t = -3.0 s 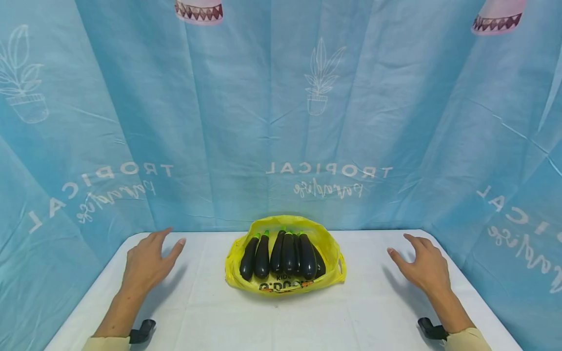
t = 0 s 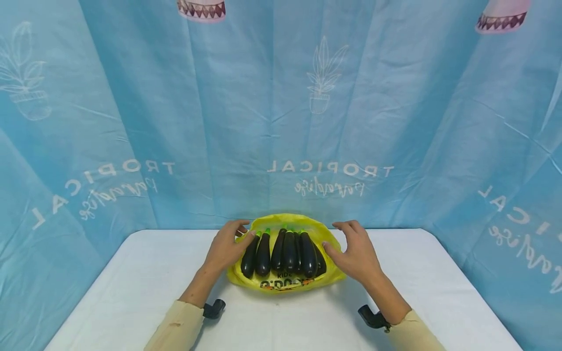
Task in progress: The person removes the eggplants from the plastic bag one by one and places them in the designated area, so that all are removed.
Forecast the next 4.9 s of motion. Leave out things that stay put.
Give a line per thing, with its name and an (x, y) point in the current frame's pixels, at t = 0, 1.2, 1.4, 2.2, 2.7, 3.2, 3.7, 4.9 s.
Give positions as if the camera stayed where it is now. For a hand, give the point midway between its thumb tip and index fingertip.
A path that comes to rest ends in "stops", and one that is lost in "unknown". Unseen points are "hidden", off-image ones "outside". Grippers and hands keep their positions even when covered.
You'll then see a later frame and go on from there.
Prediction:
dark purple eggplant: (307, 254) (307, 254) (307, 251) (308, 250) (310, 247) (316, 244) (328, 238) (349, 235)
left hand: (246, 227) (242, 231) (242, 233) (241, 233) stops
right hand: (322, 234) (297, 244) (296, 245) (301, 251) (306, 248) (313, 244) (325, 239) (345, 238)

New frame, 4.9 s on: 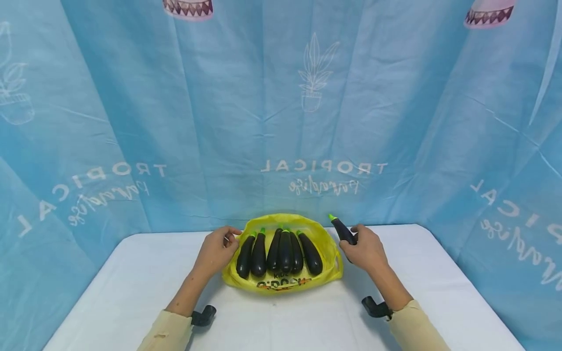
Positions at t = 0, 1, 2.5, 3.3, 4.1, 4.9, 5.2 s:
dark purple eggplant: (344, 233) (350, 243) (349, 248) stops
right hand: (341, 235) (346, 243) (344, 242) (330, 238) (307, 247) (304, 254) (303, 255)

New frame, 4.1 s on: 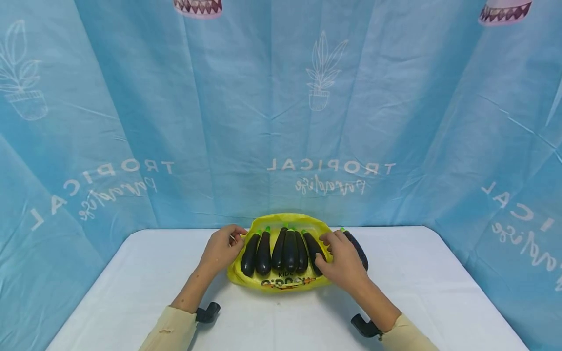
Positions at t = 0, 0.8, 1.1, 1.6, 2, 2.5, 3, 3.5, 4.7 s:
dark purple eggplant: (314, 252) (315, 250) (314, 250) (313, 249) (313, 249) (313, 248) (319, 242) (331, 234) (356, 230)
right hand: (312, 247) (309, 254) (308, 255) (309, 254) (311, 255) (311, 252) (318, 248) (331, 241) (356, 237)

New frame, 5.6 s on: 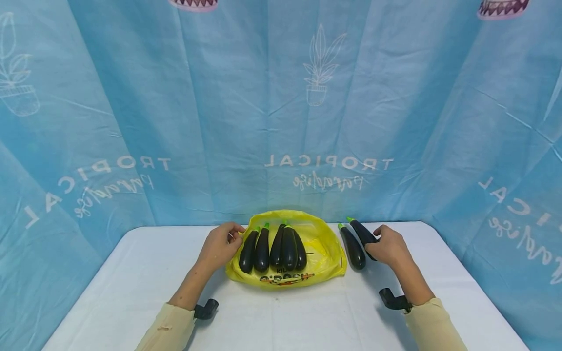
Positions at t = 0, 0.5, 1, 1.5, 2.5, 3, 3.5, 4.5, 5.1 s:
right hand: (366, 241) (367, 245) (365, 247) (360, 238) (327, 235) (302, 242) (286, 246) (285, 248) (288, 254)

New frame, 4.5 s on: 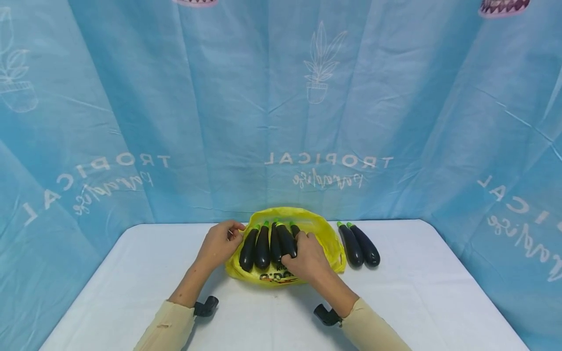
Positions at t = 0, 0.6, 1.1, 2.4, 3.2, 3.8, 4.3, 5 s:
dark purple eggplant: (286, 242) (287, 244) (296, 244) (331, 243) (358, 237) (370, 233) (377, 236) (379, 241)
right hand: (284, 246) (288, 251) (296, 251) (333, 251) (359, 243) (371, 240) (380, 241) (382, 246)

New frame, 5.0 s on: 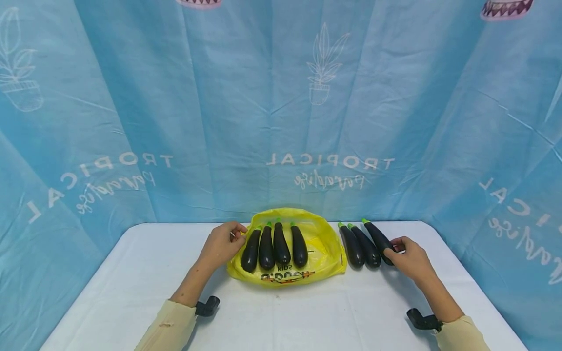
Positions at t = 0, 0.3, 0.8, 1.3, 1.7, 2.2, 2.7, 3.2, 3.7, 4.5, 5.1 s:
right hand: (383, 247) (383, 249) (382, 248) (382, 249) (381, 248) (379, 241) (367, 238) (342, 239) (317, 242) (297, 240) (291, 240)

